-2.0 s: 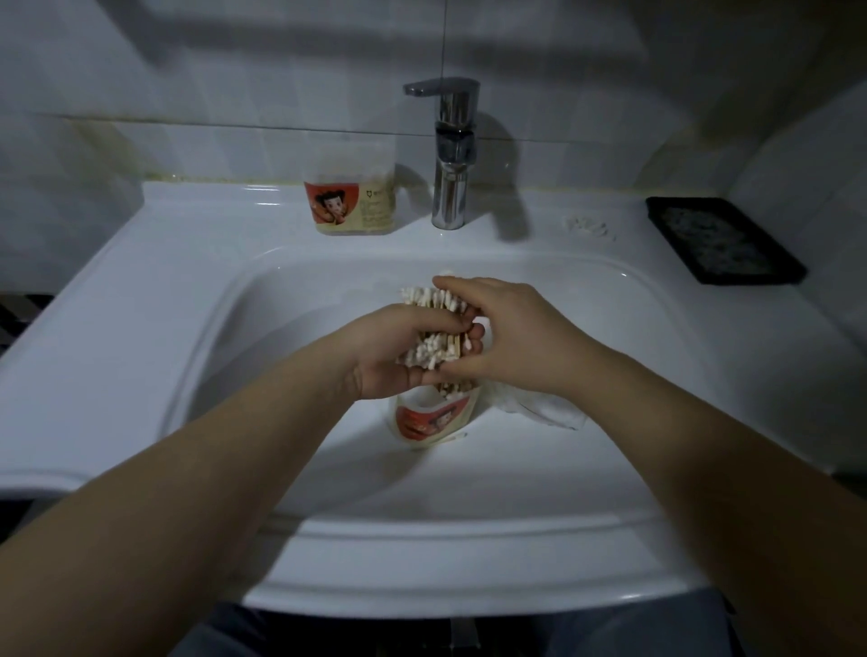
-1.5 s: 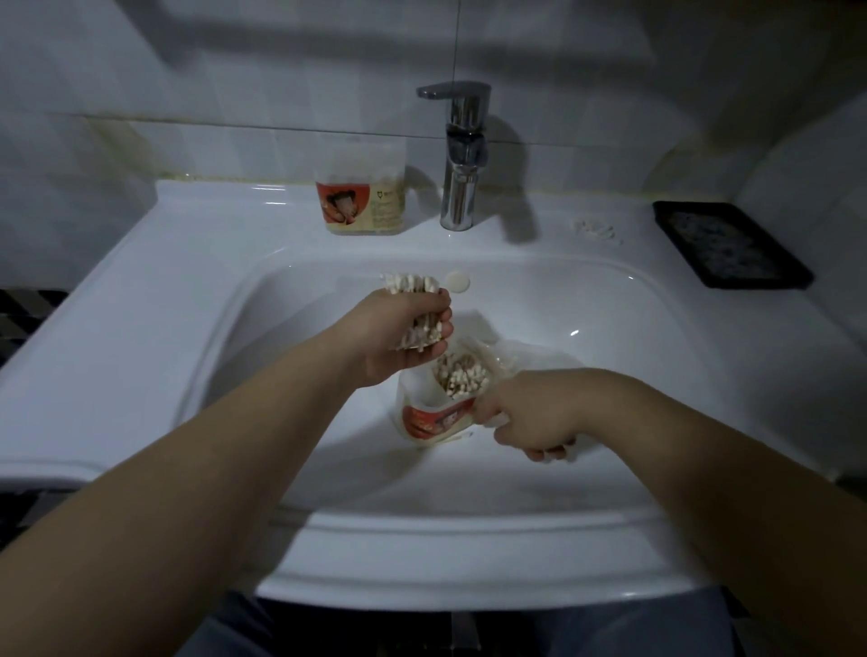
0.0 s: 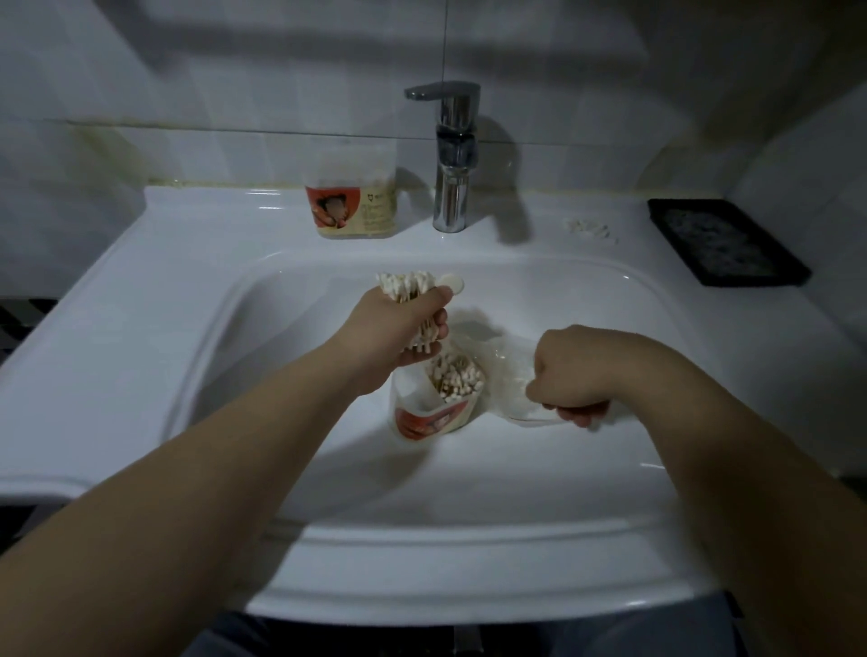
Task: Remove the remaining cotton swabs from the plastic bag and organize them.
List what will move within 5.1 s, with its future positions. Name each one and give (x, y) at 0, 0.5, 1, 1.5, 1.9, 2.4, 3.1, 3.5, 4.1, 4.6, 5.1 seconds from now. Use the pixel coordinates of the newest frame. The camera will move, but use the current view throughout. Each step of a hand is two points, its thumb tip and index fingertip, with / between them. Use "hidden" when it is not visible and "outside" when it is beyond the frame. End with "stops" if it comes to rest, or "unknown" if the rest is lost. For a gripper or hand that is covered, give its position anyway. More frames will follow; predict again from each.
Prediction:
bundle of cotton swabs: (413, 309) (413, 311) (415, 314) (400, 293) (425, 306) (416, 310) (445, 310) (441, 307) (448, 320) (437, 317) (435, 324)
clear plastic bag: (519, 379) (515, 364) (503, 312) (493, 287) (491, 313) (505, 300) (529, 374) (522, 361) stops
left hand: (452, 288)/(443, 295) (455, 292)/(444, 300) (446, 309)/(441, 305) (429, 277)/(429, 278) (461, 307)/(459, 290) (448, 309)/(445, 299) (479, 318)/(471, 322) (476, 311)/(470, 307) (494, 330)/(498, 312) (470, 314)/(473, 307) (468, 321)/(465, 319)
right hand: (546, 388)/(559, 409) (523, 370)/(501, 362) (553, 233)/(515, 276) (525, 294)/(505, 239) (493, 327)/(474, 307) (536, 276)/(515, 271) (507, 318)/(501, 314) (519, 296)/(515, 293) (486, 303)/(480, 295) (502, 292)/(498, 284) (491, 309)/(492, 276)

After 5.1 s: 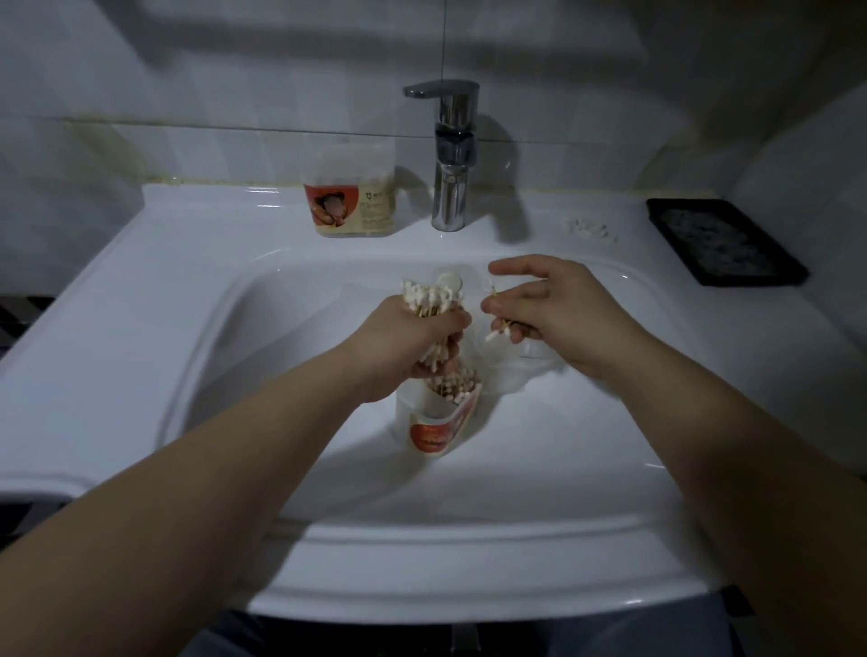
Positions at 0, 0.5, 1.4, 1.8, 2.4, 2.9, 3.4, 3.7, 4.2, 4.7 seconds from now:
bundle of cotton swabs: (433, 322) (439, 322) (440, 326) (444, 330) (415, 317) (422, 320) (426, 325) (428, 326) (431, 328) (452, 333)
clear plastic bag: (520, 355) (520, 355) (520, 355) (520, 355) (507, 349) (518, 382) (523, 375) (518, 382) (523, 370) (521, 361)
left hand: (466, 319)/(463, 318) (476, 331)/(482, 314) (476, 323)/(481, 320) (478, 334)/(486, 326) (450, 308)/(449, 307) (455, 317)/(453, 317) (458, 323)/(455, 321) (458, 323)/(455, 323) (462, 333)/(458, 327) (485, 342)/(481, 336)
right hand: (489, 308)/(490, 275) (471, 297)/(471, 288) (484, 299)/(486, 281) (482, 293)/(465, 270) (519, 349)/(497, 342) (505, 383)/(515, 394) (507, 364)/(511, 370) (497, 382)/(505, 390) (518, 387)/(519, 390) (510, 360)/(503, 371)

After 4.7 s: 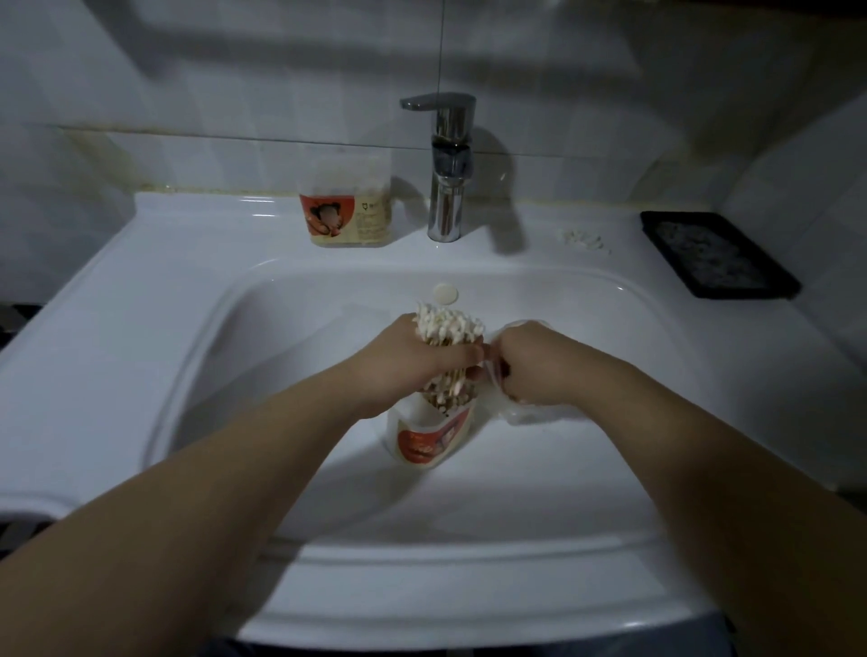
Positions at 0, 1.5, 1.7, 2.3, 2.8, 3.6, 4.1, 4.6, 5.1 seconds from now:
bundle of cotton swabs: (448, 344) (429, 338) (444, 335) (429, 335) (432, 340) (426, 338) (421, 326) (419, 326) (394, 324)
clear plastic bag: (519, 374) (520, 385) (520, 385) (508, 377) (503, 396) (499, 346) (485, 338) (492, 341) (477, 328)
left hand: (482, 354)/(478, 348) (464, 332)/(464, 329) (479, 321)/(488, 317) (464, 336)/(465, 324) (465, 344)/(466, 330) (458, 338)/(456, 330) (446, 330)/(444, 317) (442, 333)/(440, 322) (416, 324)/(413, 318)
right hand: (506, 371)/(499, 383) (486, 312)/(485, 302) (497, 293)/(486, 285) (507, 372)/(498, 386) (489, 405)/(505, 404) (494, 346)/(486, 365) (486, 330)/(472, 326) (492, 312)/(477, 307) (526, 281)/(518, 278)

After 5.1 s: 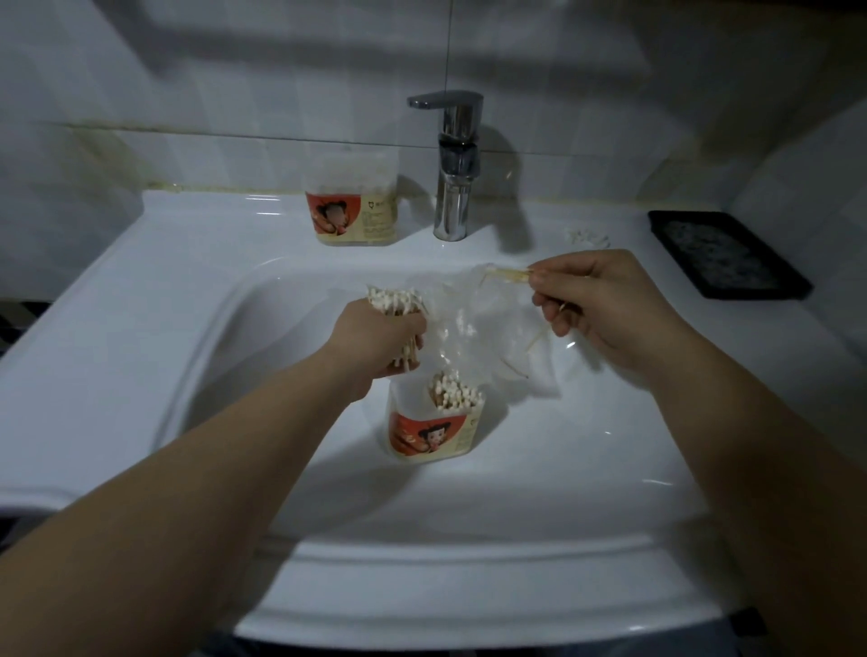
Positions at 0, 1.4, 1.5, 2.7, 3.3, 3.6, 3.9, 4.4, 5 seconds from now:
bundle of cotton swabs: (400, 324) (431, 323) (441, 333) (441, 336) (439, 338) (437, 343) (437, 345) (440, 341) (441, 338)
clear plastic bag: (484, 328) (534, 410) stops
left hand: (422, 324)/(418, 317) (460, 314)/(462, 317) (469, 328)/(471, 332) (473, 326)/(483, 326) (471, 335)/(478, 326) (467, 344)/(472, 340) (468, 342)/(479, 336) (472, 333)/(480, 335) (469, 352)/(475, 345)
right hand: (533, 281)/(525, 278) (503, 322)/(495, 324) (492, 329)/(484, 333) (483, 305)/(480, 294) (469, 302)/(473, 300) (469, 307)/(455, 280) (448, 355)/(441, 286) (431, 390)/(429, 282) (423, 374)/(425, 289)

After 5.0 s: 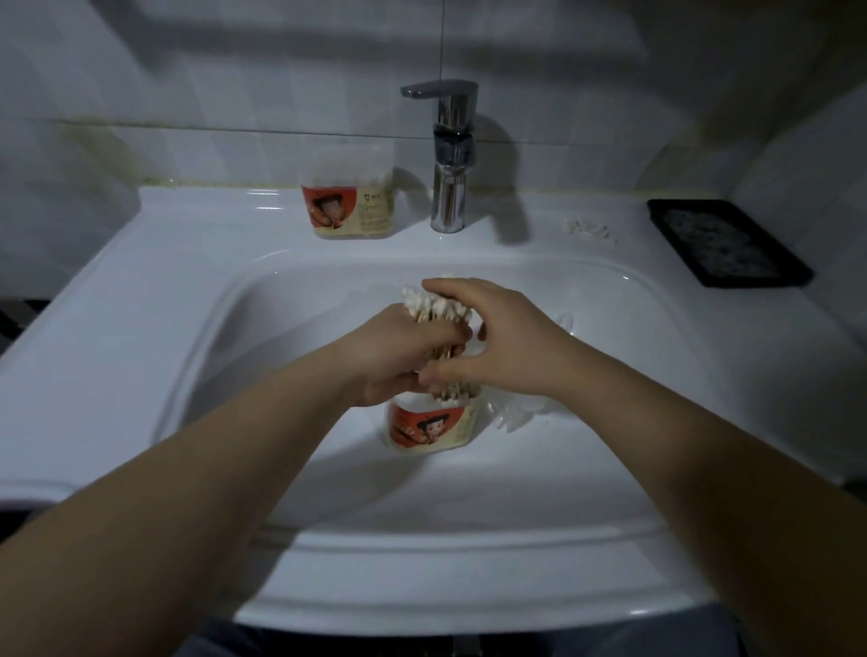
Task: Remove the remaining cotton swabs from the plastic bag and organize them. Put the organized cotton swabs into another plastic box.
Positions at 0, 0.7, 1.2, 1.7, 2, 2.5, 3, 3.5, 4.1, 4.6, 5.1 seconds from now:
bundle of cotton swabs: (438, 329) (445, 353) (437, 324) (425, 365) (427, 382) (419, 385) (436, 392) stops
open plastic swab box with red and yellow label: (431, 419) (431, 419) (431, 419) (431, 419) (431, 410) (431, 409) (431, 407) (439, 402) (447, 415) stops
left hand: (466, 343)/(472, 336) (474, 388)/(455, 285) (399, 243)/(447, 261) (393, 340)/(383, 325) (382, 339)/(385, 323) (385, 341)/(392, 324) (384, 340)/(391, 321) (402, 332)/(407, 312) (404, 341)/(408, 320) (402, 340)/(407, 320) (420, 341)/(427, 337)
right hand: (420, 366)/(421, 281) (431, 300)/(438, 325) (448, 267)/(447, 303) (418, 325)/(437, 344) (414, 354)/(440, 363) (421, 346)/(415, 333) (446, 367)/(431, 362) (459, 305)/(485, 300) (460, 342)/(467, 335) (456, 381)/(456, 381) (524, 313)/(552, 294)

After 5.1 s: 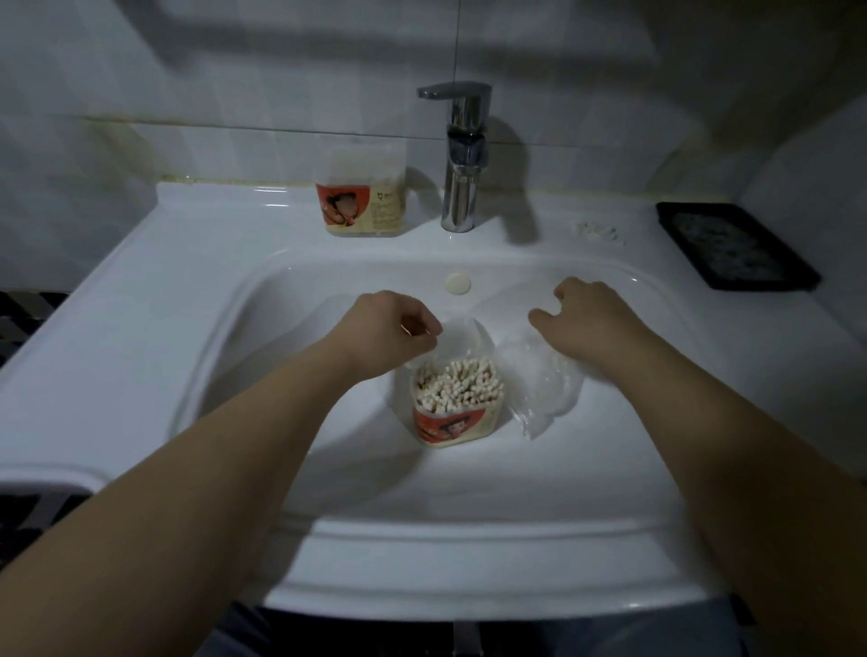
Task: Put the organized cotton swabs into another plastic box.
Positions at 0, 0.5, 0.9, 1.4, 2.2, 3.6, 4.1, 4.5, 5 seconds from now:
clear plastic bag: (540, 377) (542, 333) (520, 333) (479, 325) (480, 317) (440, 282) (470, 305) (475, 291) (516, 303)
left hand: (429, 338)/(437, 334) (442, 341)/(450, 338) (477, 319)/(473, 287) (447, 319)/(454, 307) (467, 325)/(448, 302) (406, 277)/(406, 262) (442, 273)/(427, 294) (450, 283)/(440, 264) (403, 273)/(401, 271)
right hand: (533, 312)/(560, 294) (561, 278)/(530, 264) (505, 295)/(493, 247) (539, 285)/(525, 273) (506, 325)/(471, 309) (471, 351)/(457, 351) (484, 280)/(475, 286) (533, 266)/(511, 267) (593, 269)/(572, 229)

